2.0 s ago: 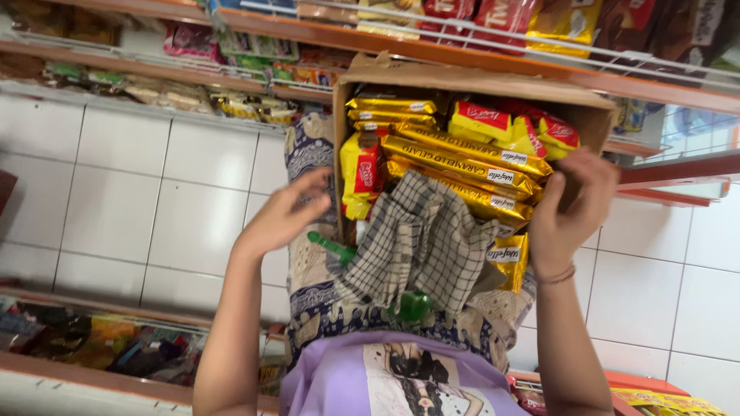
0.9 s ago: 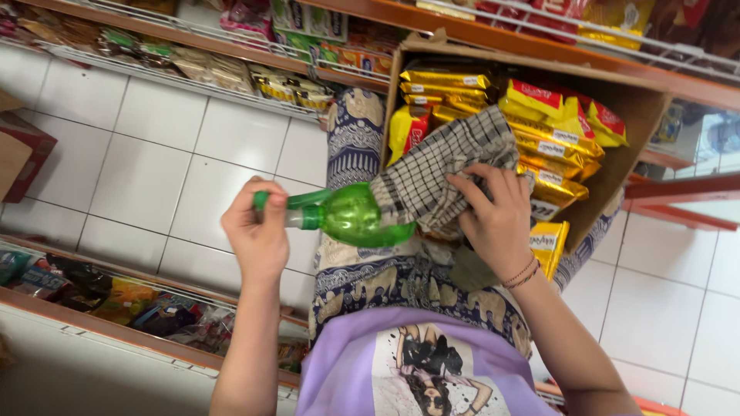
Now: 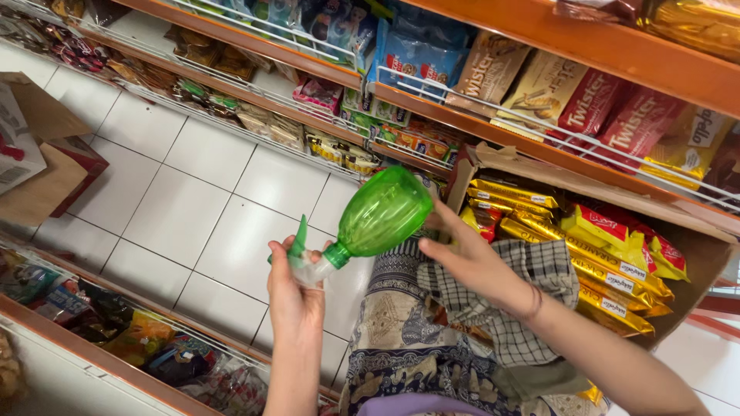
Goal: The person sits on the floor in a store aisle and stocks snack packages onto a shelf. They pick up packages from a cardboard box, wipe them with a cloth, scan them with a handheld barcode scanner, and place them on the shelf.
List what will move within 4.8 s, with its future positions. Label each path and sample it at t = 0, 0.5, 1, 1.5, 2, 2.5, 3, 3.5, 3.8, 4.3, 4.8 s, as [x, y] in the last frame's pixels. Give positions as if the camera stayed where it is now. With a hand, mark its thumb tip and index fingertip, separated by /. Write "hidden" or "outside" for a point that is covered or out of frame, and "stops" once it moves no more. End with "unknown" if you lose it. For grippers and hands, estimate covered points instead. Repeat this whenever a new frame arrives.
green spray bottle: [370, 222] [390, 183] outside outside outside outside outside hidden hidden hidden hidden
checkered cloth: [509, 295] [509, 295] [509, 295] [509, 295] [509, 295] [509, 295] [509, 295] [526, 276] [534, 277] [584, 225] [594, 222]
olive green cloth: [538, 379] [538, 379] [538, 379] [538, 379] [538, 379] [538, 379] [538, 379] [538, 379] [538, 379] [534, 365] [559, 366]
black barcode scanner: hidden hidden hidden hidden hidden hidden hidden hidden [668, 356] [668, 356] [613, 343]
left hand: [269, 246]/[292, 242] [352, 260]/[358, 224] [311, 110]/[314, 63] outside outside [361, 7]/outside [458, 192]/[449, 157] [497, 315]/[527, 269] [482, 286]/[512, 270] [526, 240]/[562, 217] [513, 315]/[570, 310]
right hand: [417, 243]/[424, 188] [414, 185]/[425, 133] [385, 130]/[394, 28] [342, 51]/outside [363, 2]/outside [411, 71]/outside [599, 205]/[605, 139] [572, 344]/[594, 314] [552, 355]/[585, 332] [547, 355]/[567, 345] [584, 368]/[591, 366]

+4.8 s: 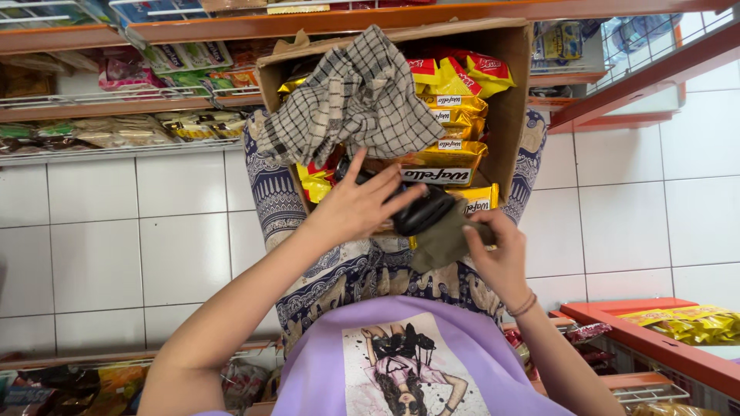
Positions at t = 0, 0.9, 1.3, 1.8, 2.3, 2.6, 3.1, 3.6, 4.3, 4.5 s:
olive green cloth: [445, 237] [494, 168] stops
black barcode scanner: [410, 202] [366, 176] [360, 179] [434, 203] [467, 199] [467, 191] [467, 156] [446, 49] outside outside
small gold Wafello pack: [472, 203] [472, 203] [466, 228] [562, 172] [538, 129] [538, 118] [543, 135] [498, 62] outside outside
left hand: [388, 214]/[424, 183] [360, 217]/[337, 176] [360, 224]/[344, 188] [425, 256]/[416, 223] [439, 261]/[438, 205] [440, 255]/[439, 205] [457, 256]/[455, 169] [430, 180]/[428, 151] [439, 104]/[431, 55] [456, 108]/[443, 45]
right hand: [468, 227]/[473, 222] [490, 214]/[518, 188] [476, 239]/[485, 221] [574, 209]/[574, 180] [551, 174]/[544, 149] [550, 166]/[541, 143] [519, 172]/[532, 160] [481, 171]/[515, 100] [539, 21]/outside [509, 61]/[514, 40]

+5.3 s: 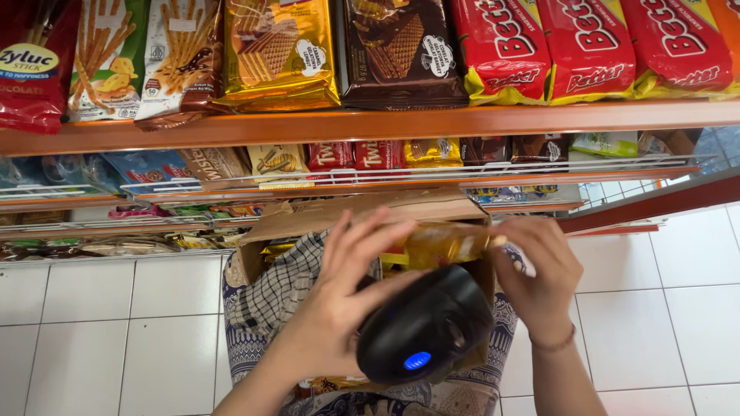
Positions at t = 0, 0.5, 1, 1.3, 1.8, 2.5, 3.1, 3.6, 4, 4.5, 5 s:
black barcode scanner: [423, 326] [392, 281] [386, 266] [384, 261] [380, 256] [374, 255] [352, 259] [291, 338] [325, 355] [334, 355] [322, 332]
small gold Wafello pack: [449, 245] [470, 184] [445, 156] [443, 157] [441, 159] [443, 157] [436, 162] [422, 167] stops
large gold Wafello pack: [416, 306] [416, 306] [416, 306] [416, 306] [416, 306] [416, 306] [416, 306] [416, 306] [400, 319] [412, 342] [508, 352]
left hand: [408, 349]/[418, 276] [400, 307]/[393, 253] [397, 294]/[390, 243] [395, 285]/[386, 239] [394, 281]/[382, 228] [391, 280]/[375, 229] [370, 281]/[359, 249] [327, 368]/[324, 341] [352, 393]/[338, 363] [358, 395]/[348, 363] [344, 371]/[338, 346]
right hand: [486, 244]/[496, 225] [510, 181]/[514, 163] [481, 159]/[491, 146] [467, 153]/[480, 148] [470, 152]/[479, 154] [469, 148]/[481, 148] [466, 154]/[477, 148] [440, 313]/[449, 274] [430, 330]/[436, 313] [461, 340]/[462, 338] [624, 367]/[630, 366]

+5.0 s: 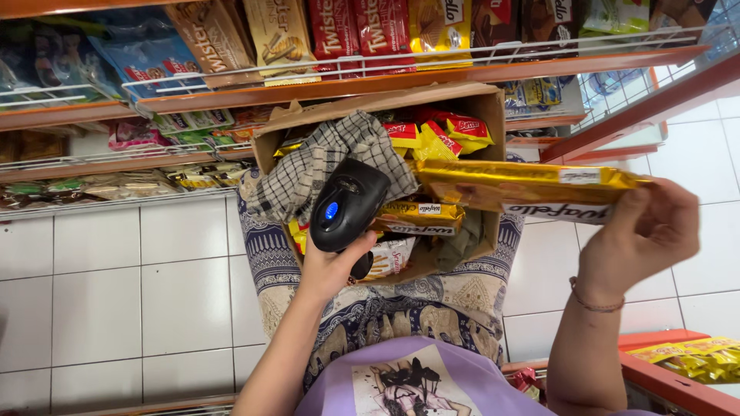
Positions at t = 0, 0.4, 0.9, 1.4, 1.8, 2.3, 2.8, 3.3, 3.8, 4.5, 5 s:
olive green cloth: [460, 243] [460, 243] [460, 243] [460, 243] [460, 243] [460, 243] [456, 206] [546, 285] [494, 276] [447, 260] [398, 167]
black barcode scanner: [348, 206] [382, 272] [364, 341] [423, 268] [418, 146] [395, 159] stops
large gold Wafello pack: [532, 191] [507, 222] [423, 203] [546, 211] [578, 237] [588, 241] [581, 245] [552, 227] [488, 217] [448, 226] [434, 241]
left hand: [372, 240]/[364, 220] [398, 318]/[388, 216] [364, 300]/[362, 244] [399, 320]/[404, 241] [424, 192]/[405, 124] [468, 265]/[484, 232] [460, 235]/[461, 232] [511, 339]/[550, 321] [480, 307]/[515, 285] [465, 305]/[486, 273] [398, 185]/[392, 140]
right hand: [642, 186]/[647, 187] [598, 199]/[604, 192] [475, 241]/[462, 181] [558, 225]/[519, 177] [590, 246]/[561, 209] [593, 247]/[586, 213] [588, 254]/[585, 215] [589, 255]/[533, 202] [539, 221]/[498, 198] [495, 220]/[453, 204] [469, 230]/[424, 219]

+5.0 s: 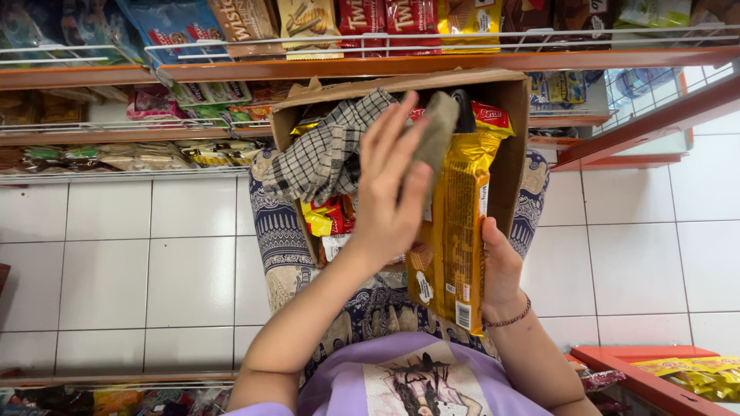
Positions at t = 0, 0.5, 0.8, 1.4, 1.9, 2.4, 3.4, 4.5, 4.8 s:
checkered cloth: [324, 150] [324, 150] [324, 150] [324, 150] [324, 150] [324, 150] [290, 166] [427, 255] [363, 252]
olive green cloth: [431, 144] [437, 245] [388, 237] [447, 272] [306, 166] [372, 244] [374, 257] stops
large gold Wafello pack: [453, 231] [555, 161] [499, 174] [441, 182] [437, 242] [500, 216] [473, 207] [432, 177] [508, 155]
left hand: [426, 166]/[423, 118] [446, 280]/[451, 248] [391, 282]/[369, 215] [463, 301]/[483, 289] [336, 193]/[328, 157] [396, 269]/[387, 229] [261, 217]/[236, 166] [438, 299]/[443, 254] [347, 260]/[336, 231]
right hand: [492, 221]/[445, 207] [614, 185]/[580, 122] [563, 173]/[524, 121] [499, 204]/[451, 190] [491, 247]/[453, 234] [546, 227]/[511, 203] [512, 226]/[482, 199] [481, 205]/[439, 186] [577, 183]/[495, 117]

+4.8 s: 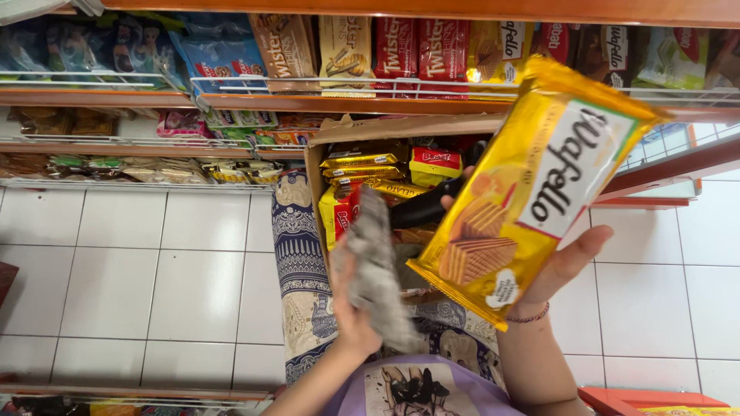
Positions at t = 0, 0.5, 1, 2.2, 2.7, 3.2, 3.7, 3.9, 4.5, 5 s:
checkered cloth: [379, 272] [396, 293] [451, 290] [376, 156] [349, 173] stops
black barcode scanner: [428, 203] [428, 203] [428, 203] [428, 203] [428, 203] [460, 222] [528, 332] [533, 346] [492, 300] [437, 228]
large gold Wafello pack: [534, 194] [464, 178] [475, 187] [470, 281] [548, 254] [561, 251] [527, 243] [530, 243] [524, 229] [483, 228]
left hand: [366, 279]/[357, 249] [417, 331]/[377, 276] [431, 341]/[462, 312] [378, 205]/[375, 153] [440, 246]/[435, 190] [443, 263]/[432, 215] [477, 364]/[500, 311] [479, 367]/[504, 321] [462, 342]/[485, 283] [432, 283]/[441, 204]
right hand: [601, 226]/[524, 157] [474, 217]/[475, 178] [509, 215]/[438, 194] [517, 281]/[456, 250] [590, 268]/[534, 210] [612, 256]/[539, 207] [567, 239]/[523, 219] [562, 237]/[513, 213] [561, 231]/[519, 215] [510, 244]/[538, 175]

